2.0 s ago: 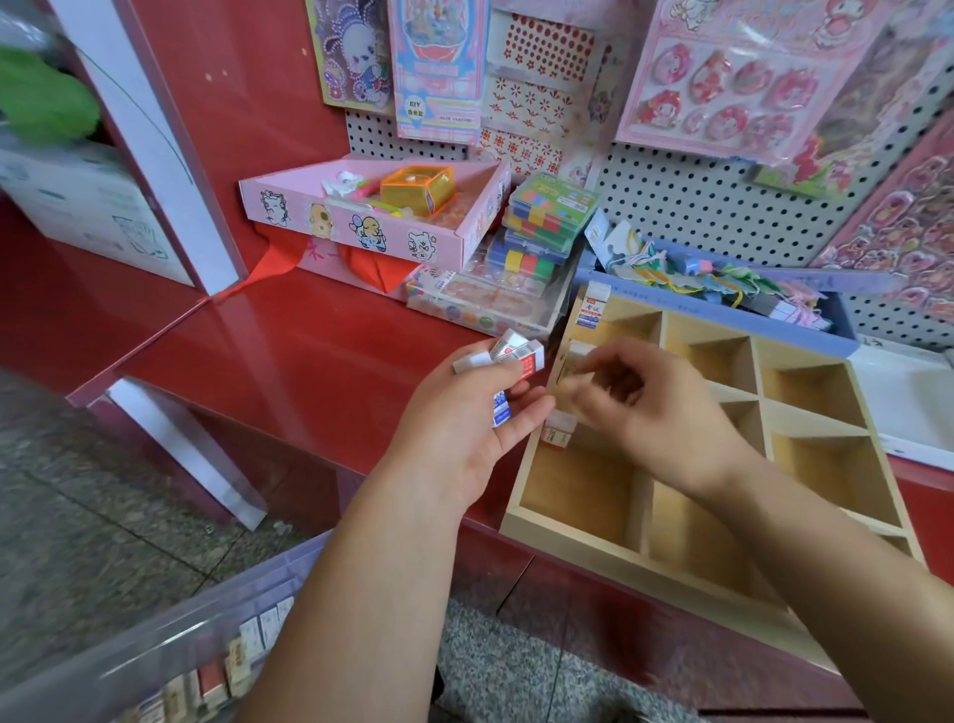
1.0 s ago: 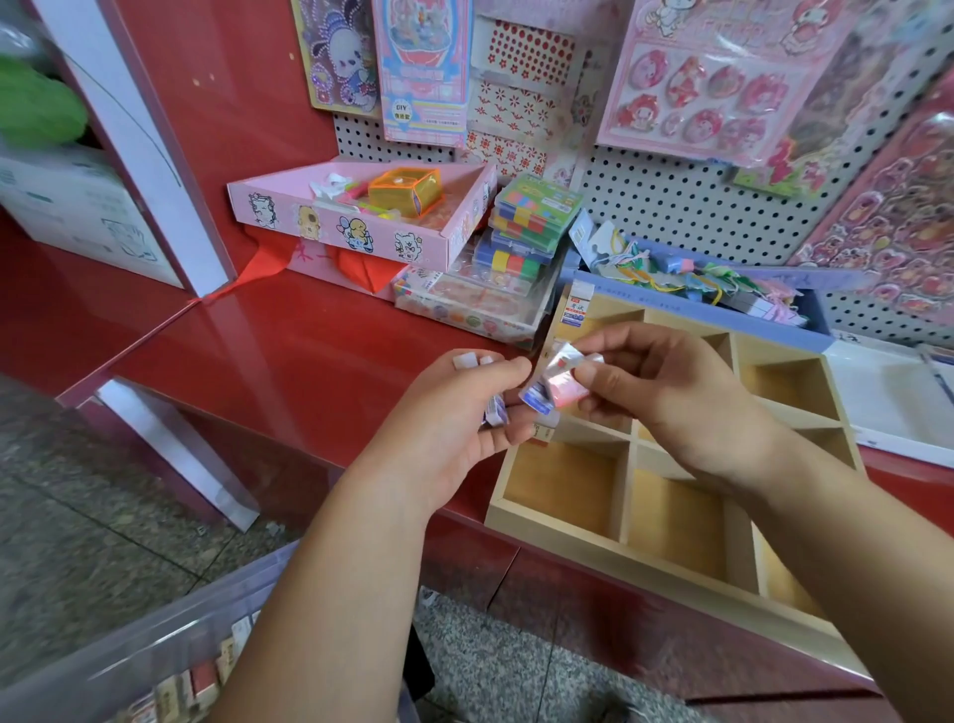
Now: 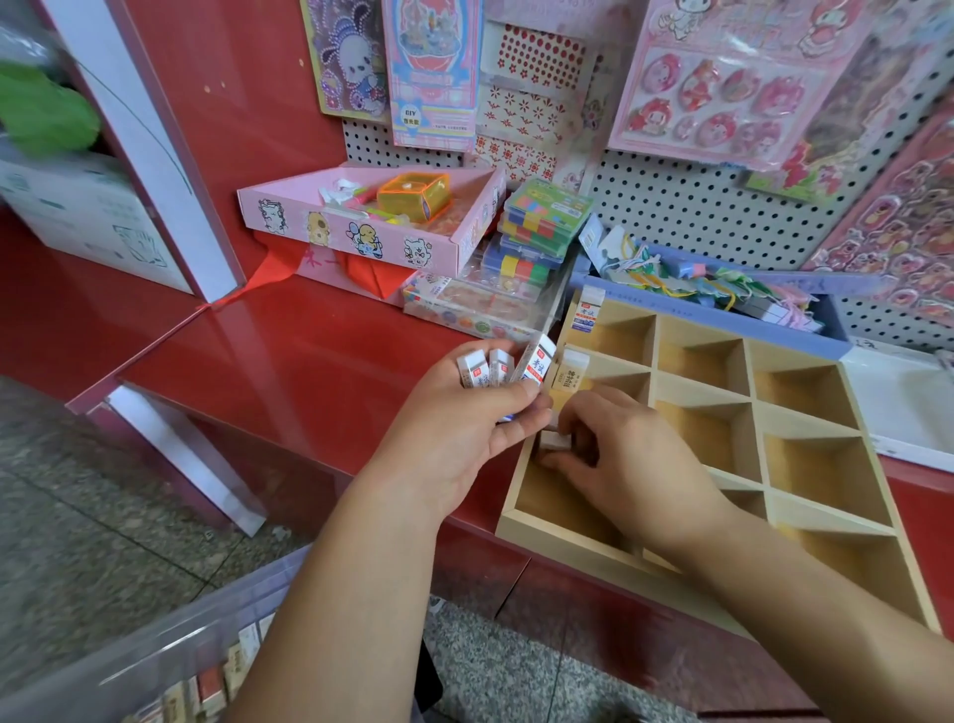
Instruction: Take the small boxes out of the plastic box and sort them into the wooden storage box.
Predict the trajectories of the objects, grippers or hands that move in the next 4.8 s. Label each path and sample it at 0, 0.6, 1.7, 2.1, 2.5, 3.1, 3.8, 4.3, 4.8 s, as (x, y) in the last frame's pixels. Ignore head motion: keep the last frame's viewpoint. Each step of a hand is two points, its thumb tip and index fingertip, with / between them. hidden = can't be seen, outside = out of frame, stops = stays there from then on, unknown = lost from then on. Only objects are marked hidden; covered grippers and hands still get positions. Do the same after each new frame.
blue and white eraser: (535, 362) (575, 346) (584, 323) (587, 317) hidden hidden hidden hidden hidden
blue and white eraser: (501, 367) (519, 365) (549, 365) (601, 326) (583, 322) hidden hidden hidden hidden
blue and white eraser: (474, 371) (492, 369) (504, 358) (489, 357) (513, 358) (576, 313) (585, 328) (584, 325) (583, 341)
left hand: (538, 390)/(529, 354) (552, 387)/(546, 355) (555, 371)/(557, 366) (522, 372)/(521, 353) (517, 357)/(522, 350) (520, 366)/(514, 338) (533, 404)/(537, 391) (476, 450)/(484, 444) (508, 504)/(507, 479)
right hand: (547, 464)/(567, 440) (588, 326)/(586, 330) (554, 340)/(553, 345) (606, 309)/(614, 306) (596, 310)/(603, 302) (582, 291)/(586, 296) (587, 320)/(604, 306) (592, 317)/(603, 312) (601, 327)/(610, 322)

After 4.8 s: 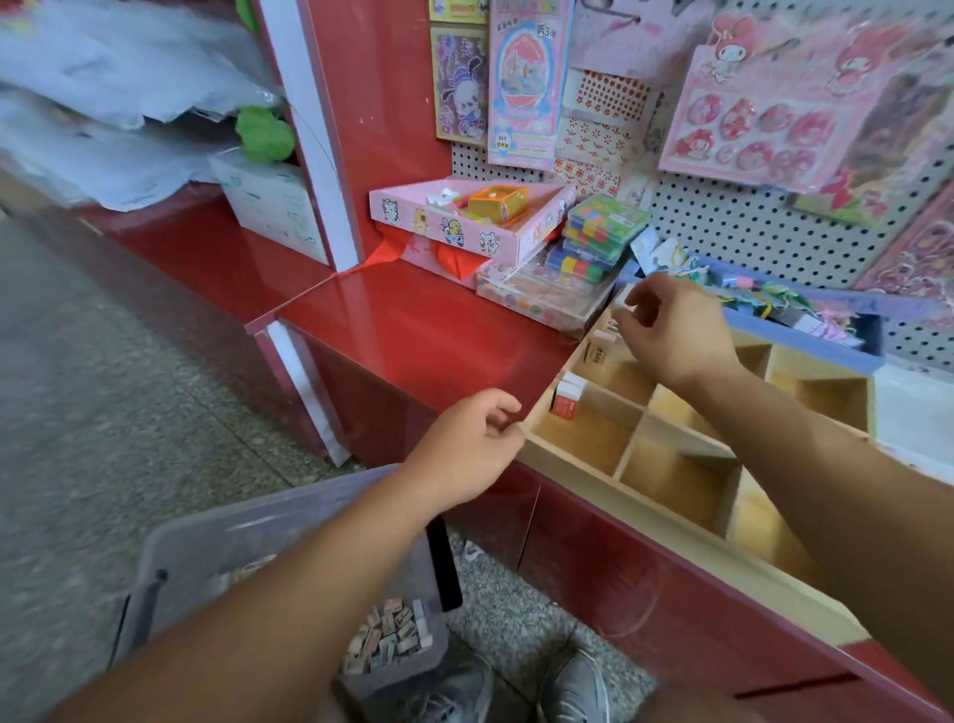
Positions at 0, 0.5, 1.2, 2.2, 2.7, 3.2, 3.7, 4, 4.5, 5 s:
blue and white eraser: hidden hidden hidden hidden hidden hidden hidden hidden (529, 429) (625, 333)
blue and white eraser: hidden hidden hidden (285, 539) (268, 540) (241, 562) (214, 513) (246, 497) (432, 412) (507, 308)
white boxed eraser: hidden hidden hidden hidden hidden hidden (271, 530) (315, 524) (481, 455) (543, 362)
tan eraser: hidden hidden (315, 551) hidden hidden hidden (270, 502) (326, 491) (501, 415) (561, 331)
left hand: (521, 424)/(525, 410) (296, 561)/(295, 563) (342, 527)/(308, 558) (328, 534)/(299, 545) (307, 533)/(286, 539) (282, 557)/(264, 564) (269, 511)/(264, 501) (314, 497)/(322, 478) (488, 426)/(506, 406) (548, 331)/(555, 322)
right hand: (620, 307)/(629, 305) (377, 521)/(375, 511) (357, 521)/(360, 480) (362, 516)/(360, 476) (362, 516)/(360, 477) (361, 519)/(360, 479) (319, 514)/(323, 492) (335, 480)/(337, 475) (516, 440)/(521, 423) (645, 321)/(654, 315)

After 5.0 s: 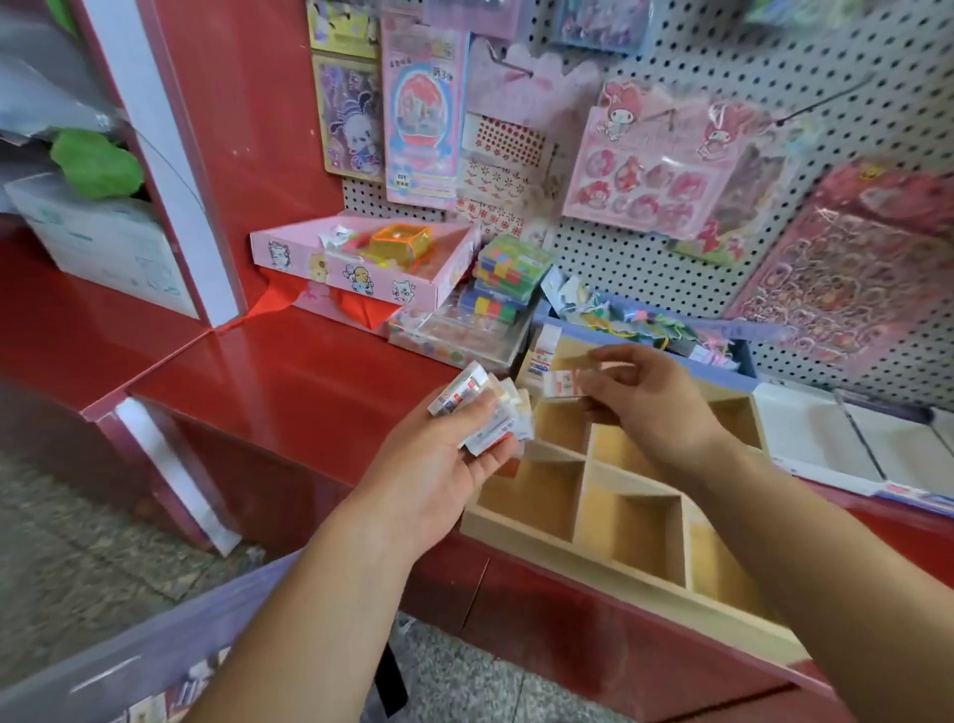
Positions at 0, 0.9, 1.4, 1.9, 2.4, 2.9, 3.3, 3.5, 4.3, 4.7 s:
blue and white eraser: (562, 385) (548, 363) (541, 353) hidden hidden hidden hidden hidden hidden hidden
blue and white eraser: (459, 389) (476, 383) (558, 356) (541, 356) stops
white boxed eraser: (490, 431) (499, 416) (466, 410) (477, 409) (490, 410) (499, 409) (510, 405) (518, 402) (619, 361) (619, 359)
tan eraser: (507, 397) (521, 393) (452, 384) (469, 381) (472, 381) (478, 383) stops
left hand: (494, 398)/(496, 384) (508, 391)/(511, 380) (474, 383)/(473, 382) (474, 396)/(487, 381) (494, 389)/(493, 367) (497, 393)/(500, 369) (501, 409)/(507, 369) (504, 394)/(505, 369) (496, 394)/(504, 373) (492, 393)/(499, 374)
right hand: (580, 373)/(587, 365) (492, 357)/(489, 357) (568, 339)/(567, 346) (552, 342)/(558, 334) (496, 375)/(502, 388) (502, 385)/(506, 386) (515, 390)/(513, 393) (522, 390)/(520, 390) (615, 374)/(614, 352) (619, 363)/(626, 355)

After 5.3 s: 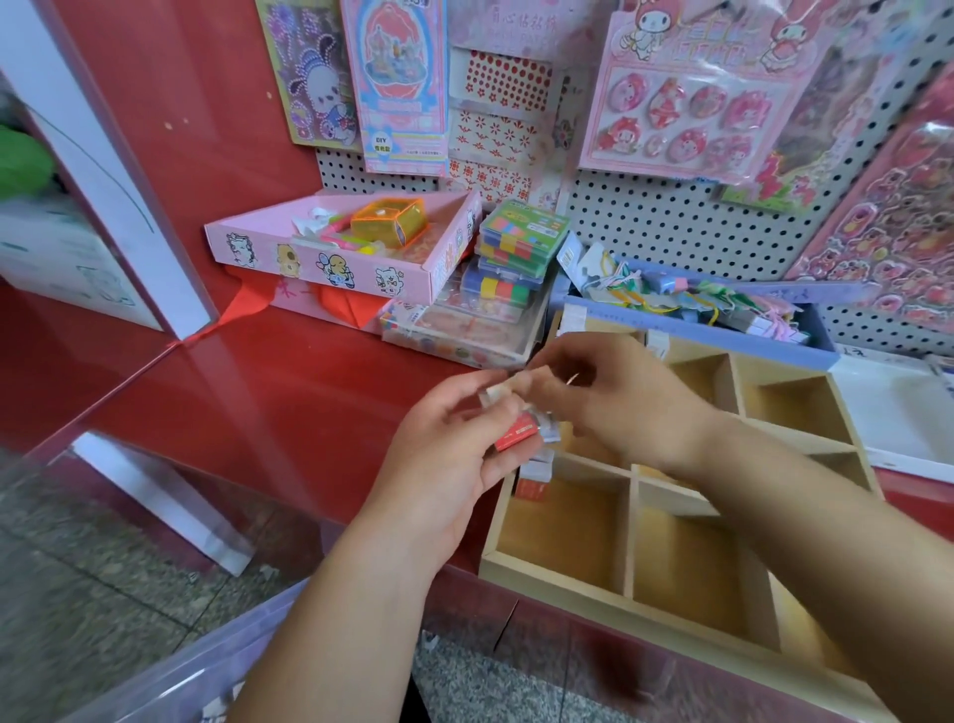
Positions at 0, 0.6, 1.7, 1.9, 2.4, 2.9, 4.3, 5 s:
tan eraser: (511, 389) (561, 389) (554, 385) (553, 385) hidden hidden hidden hidden
tan eraser: hidden hidden (532, 377) (564, 402) (554, 389) (550, 400) stops
white boxed eraser: hidden (465, 392) (481, 400) (465, 402) (481, 403) (536, 364) (650, 362) (650, 362)
red-sleeved eraser: (516, 431) (483, 418) (497, 428) (482, 427) (495, 428) (512, 425) (545, 405) (536, 481)
white boxed eraser: (547, 429) (511, 421) (526, 426) (511, 425) (524, 428) (537, 428) (511, 413) (486, 409)
left hand: (513, 403)/(514, 376) (480, 420)/(475, 376) (498, 427)/(492, 387) (483, 424)/(476, 386) (499, 423)/(494, 384) (510, 423)/(495, 371) (523, 428)/(522, 394) (485, 426)/(480, 396)
right hand: (514, 373)/(529, 385) (564, 386)/(565, 371) (545, 368)/(547, 365) (566, 386)/(564, 381) (553, 385)/(570, 381) (557, 354)/(557, 364) (553, 404)/(546, 401) (533, 502)/(533, 479)

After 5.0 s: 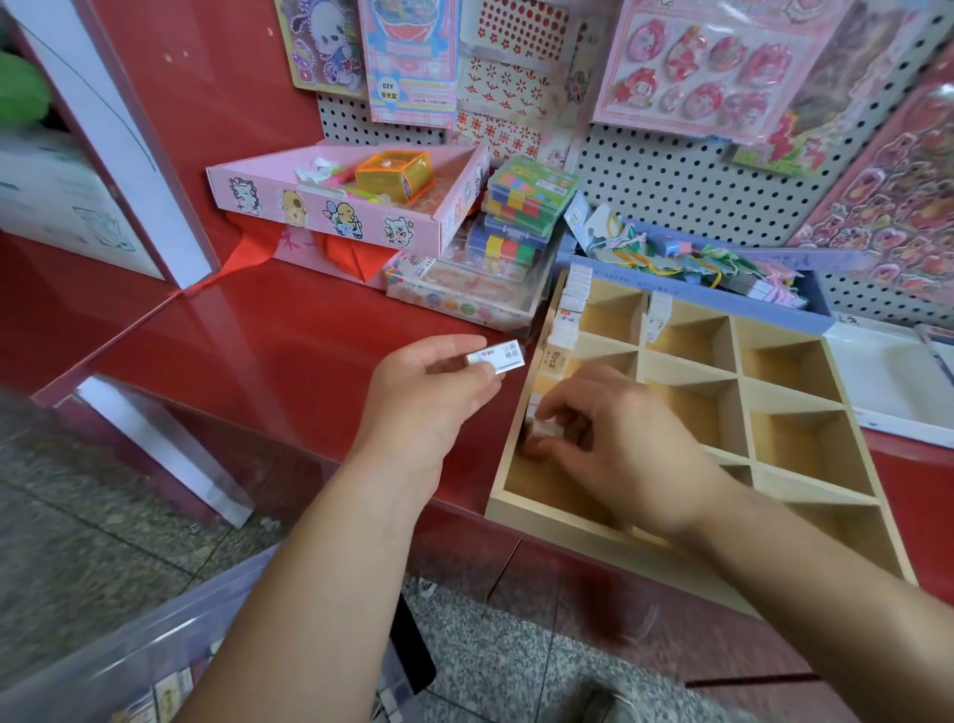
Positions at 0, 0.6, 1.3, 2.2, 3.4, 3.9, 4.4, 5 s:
white boxed eraser: (496, 358) (527, 364) (660, 328) hidden hidden hidden hidden hidden
bunch of boxed erasers: hidden hidden hidden (243, 645) (245, 640) (257, 632) (247, 636) (213, 644)
left hand: (495, 374)/(491, 345) (517, 378)/(517, 348) (524, 383)/(529, 381) (279, 686)/(242, 691) (256, 608)/(240, 628) (276, 600)/(248, 619) (259, 603)/(233, 624) (232, 619)/(199, 625)
right hand: (539, 448)/(540, 425) (544, 369)/(548, 360) (659, 324)/(671, 313) (303, 608)/(302, 558) (314, 608)/(318, 579) (317, 608)/(320, 582) (317, 607)/(314, 585) (303, 624)/(306, 594)

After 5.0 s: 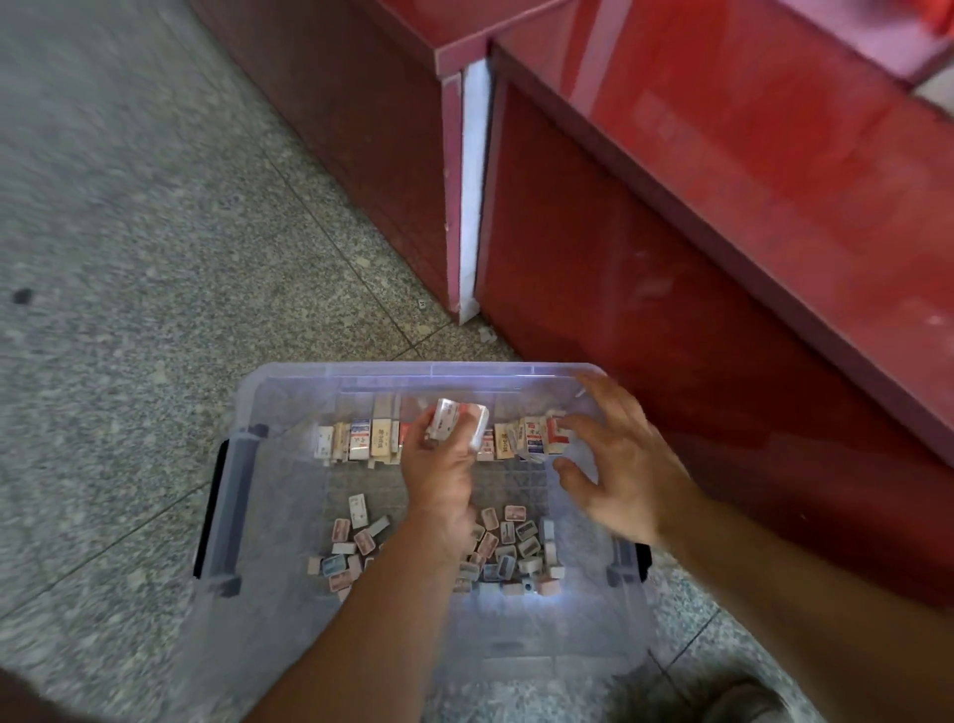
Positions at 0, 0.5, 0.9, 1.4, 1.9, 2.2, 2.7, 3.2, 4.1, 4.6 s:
white boxed eraser: hidden (811, 518) hidden outside outside hidden hidden hidden hidden hidden
bunch of boxed erasers: (456, 423) (726, 451) outside outside outside outside outside outside outside outside
left hand: (483, 412)/(448, 400) (865, 483)/(773, 431) unknown
right hand: (559, 460)/(555, 429) (831, 606)/(896, 476) unknown

